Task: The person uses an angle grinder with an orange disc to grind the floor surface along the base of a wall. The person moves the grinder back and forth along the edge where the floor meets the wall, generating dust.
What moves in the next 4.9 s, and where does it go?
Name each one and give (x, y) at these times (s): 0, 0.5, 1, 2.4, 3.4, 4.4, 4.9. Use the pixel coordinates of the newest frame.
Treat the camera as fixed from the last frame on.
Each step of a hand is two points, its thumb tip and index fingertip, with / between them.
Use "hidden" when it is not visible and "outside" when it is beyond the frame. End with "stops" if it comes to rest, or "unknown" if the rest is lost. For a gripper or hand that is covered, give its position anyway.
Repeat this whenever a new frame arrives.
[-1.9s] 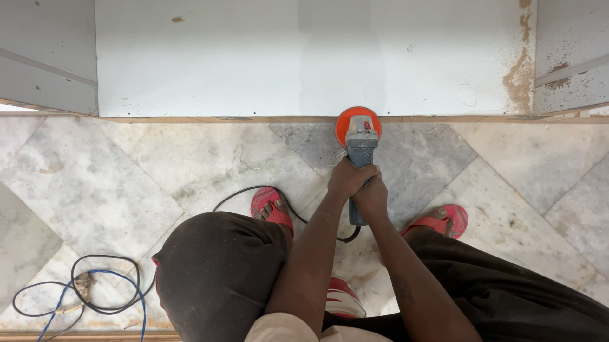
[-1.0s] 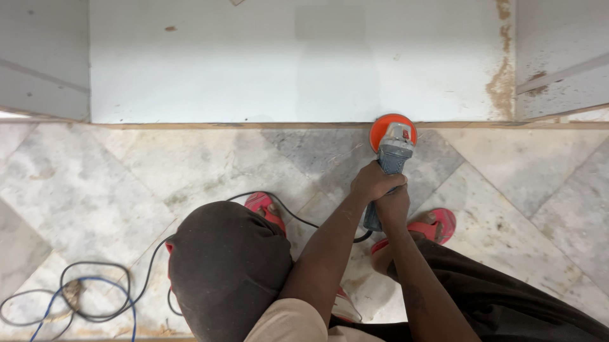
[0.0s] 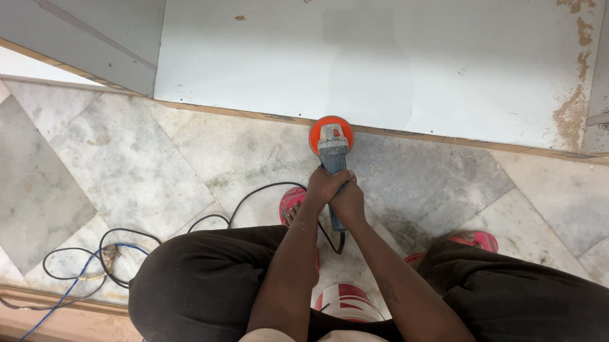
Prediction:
angle grinder with orange disc: (334, 161) (350, 165) (383, 169) (442, 175) (480, 184) (542, 170) (536, 169)
left hand: (349, 173)/(341, 175) (365, 178)/(353, 179) (397, 189)/(379, 181) (466, 190)/(451, 192) (506, 204)/(476, 199) (565, 196)/(532, 187) (561, 194)/(529, 184)
right hand: (323, 188)/(343, 178) (338, 189)/(357, 182) (366, 195)/(386, 190) (429, 206)/(446, 200) (462, 211)/(474, 211) (508, 185)/(513, 187) (503, 182)/(509, 187)

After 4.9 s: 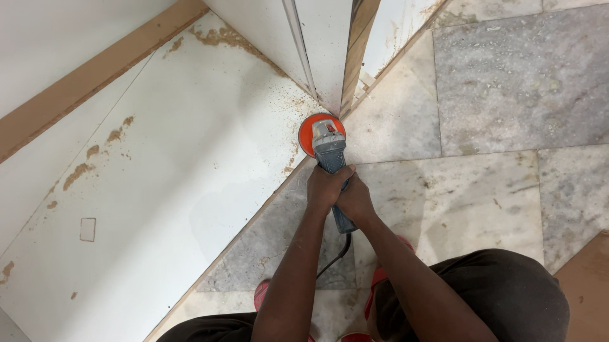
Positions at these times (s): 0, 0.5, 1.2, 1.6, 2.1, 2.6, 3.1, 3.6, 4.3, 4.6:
angle grinder with orange disc: (331, 157) (330, 156) (328, 154) (330, 154) (323, 162) (320, 164) (327, 152) stops
left hand: (353, 167)/(340, 170) (353, 167)/(337, 173) (351, 166)/(338, 172) (351, 166)/(337, 169) (345, 172)/(335, 177) (342, 175)/(331, 180) (348, 164)/(337, 171) (350, 164)/(338, 169) stops
right hand: (325, 189)/(341, 175) (324, 189)/(339, 177) (323, 186)/(335, 175) (323, 185)/(335, 175) (318, 196)/(329, 181) (316, 198)/(330, 183) (319, 186)/(334, 172) stops

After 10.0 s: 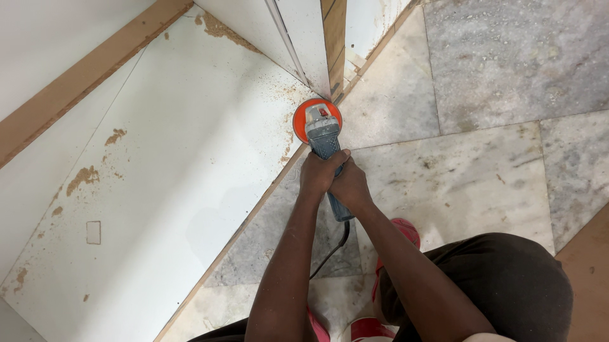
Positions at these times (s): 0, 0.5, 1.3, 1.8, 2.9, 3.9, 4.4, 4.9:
angle grinder with orange disc: (324, 142) (326, 142) (319, 146) (322, 146) (308, 165) (329, 152) (320, 161) (315, 167)
left hand: (347, 152)/(338, 160) (348, 152)/(337, 159) (342, 154)/(333, 163) (344, 155)/(335, 164) (330, 173)/(324, 181) (349, 163)/(341, 167) (341, 172)/(334, 175) (336, 177)/(330, 183)
right hand: (320, 176)/(335, 163) (321, 175)/(335, 164) (317, 180)/(332, 166) (318, 180)/(332, 167) (310, 199)/(321, 181) (323, 184)/(339, 171) (318, 196)/(333, 180) (314, 201)/(327, 187)

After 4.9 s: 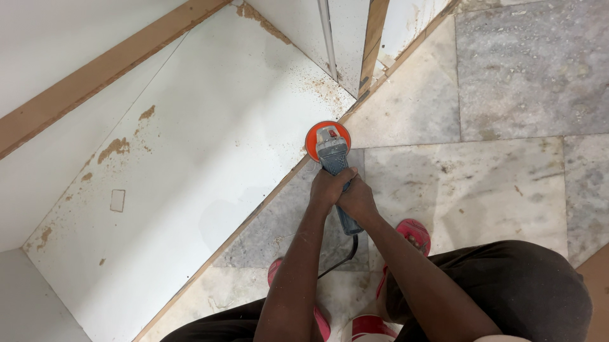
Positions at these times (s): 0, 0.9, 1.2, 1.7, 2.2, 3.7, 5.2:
angle grinder with orange disc: (334, 160) (323, 174) (321, 178) (324, 180) (346, 164) (352, 138) (319, 171)
left hand: (354, 170)/(346, 177) (343, 182)/(337, 190) (341, 186)/(335, 193) (345, 187)/(340, 192) (367, 173)/(351, 177) (373, 149)/(358, 158) (343, 184)/(327, 185)
right hand: (329, 192)/(343, 181) (324, 205)/(337, 192) (321, 210)/(334, 195) (328, 211)/(344, 195) (345, 195)/(359, 181) (342, 170)/(360, 158) (317, 207)/(329, 190)

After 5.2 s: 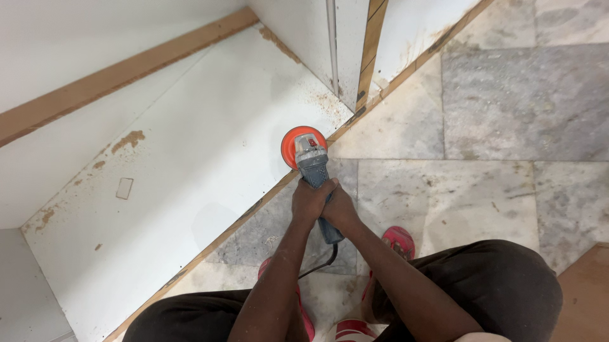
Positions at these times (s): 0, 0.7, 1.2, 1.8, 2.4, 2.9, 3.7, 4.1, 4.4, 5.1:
angle grinder with orange disc: (314, 171) (353, 180) (252, 143) (289, 153) (320, 153) (346, 157) (353, 158) (358, 156) (367, 159) (344, 176)
left hand: (335, 181)/(321, 185) (185, 241)/(186, 228) (241, 245)/(238, 244) (296, 183)/(282, 195) (344, 157)/(333, 164) (367, 162)/(362, 166) (366, 165)/(358, 163) (370, 165)/(362, 165) (383, 162)/(377, 164) (363, 172)/(360, 177)
right hand: (310, 204)/(322, 191) (337, 211)/(349, 198) (257, 177)/(267, 159) (292, 177)/(297, 166) (330, 179)/(334, 169) (348, 186)/(359, 174) (355, 183)/(365, 176) (359, 177)/(369, 174) (372, 184)/(380, 176) (356, 198)/(365, 185)

